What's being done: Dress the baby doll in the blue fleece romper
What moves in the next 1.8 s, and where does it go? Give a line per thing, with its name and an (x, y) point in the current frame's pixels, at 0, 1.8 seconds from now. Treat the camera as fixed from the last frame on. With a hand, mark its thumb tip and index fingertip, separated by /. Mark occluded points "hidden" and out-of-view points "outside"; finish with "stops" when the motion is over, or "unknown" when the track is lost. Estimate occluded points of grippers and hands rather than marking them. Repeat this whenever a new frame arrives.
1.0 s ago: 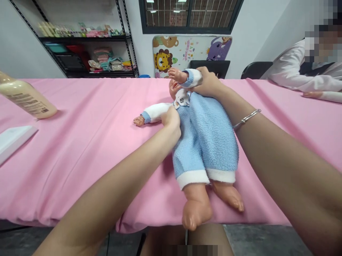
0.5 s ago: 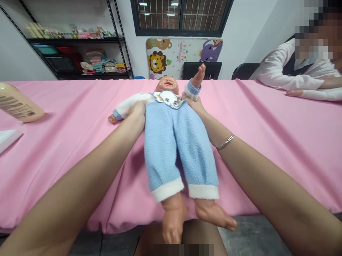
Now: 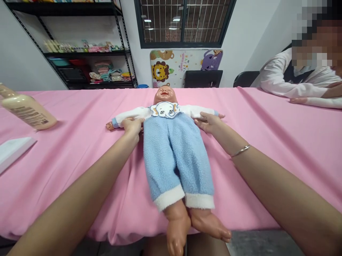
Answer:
blue fleece romper: (174, 153) (168, 149)
left hand: (145, 120)/(140, 118) (154, 113)/(150, 121)
right hand: (199, 115)/(201, 114) (175, 145)/(176, 147)

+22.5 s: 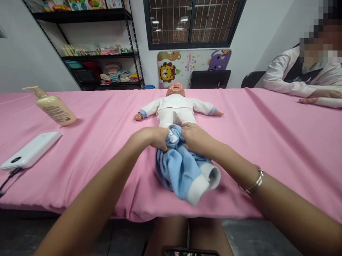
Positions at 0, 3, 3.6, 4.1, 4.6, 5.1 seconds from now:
baby doll in white top: (175, 111) (175, 103) (178, 104) stops
blue fleece romper: (183, 165) (173, 135) (171, 132) (174, 130) (173, 127) (173, 125)
right hand: (184, 141)/(182, 139) (177, 123)/(173, 117) (176, 130)/(173, 124) (180, 123)/(177, 117) (174, 131)/(170, 116) (181, 128)/(175, 116)

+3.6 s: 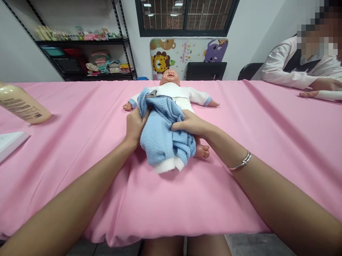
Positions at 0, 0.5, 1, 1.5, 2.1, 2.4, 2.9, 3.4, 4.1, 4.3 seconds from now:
blue fleece romper: (165, 131) (168, 128) (167, 124) (167, 122) (168, 123) (168, 122) (168, 122) (167, 123) (168, 127) (170, 126)
left hand: (151, 106)/(147, 115) (164, 123)/(165, 112) (162, 111)/(156, 109) (162, 110)/(158, 106) (165, 122)/(161, 109) (163, 117)/(156, 108) (166, 111)/(161, 111) (164, 108)/(158, 110) (158, 111)/(143, 128) (174, 126)/(166, 133)
right hand: (171, 129)/(167, 120) (175, 119)/(172, 112) (168, 130)/(163, 111) (176, 126)/(169, 111) (177, 126)/(173, 118) (178, 125)/(175, 118) (175, 124)/(171, 114) (175, 127)/(170, 120) (174, 125)/(172, 118) (174, 123)/(171, 117)

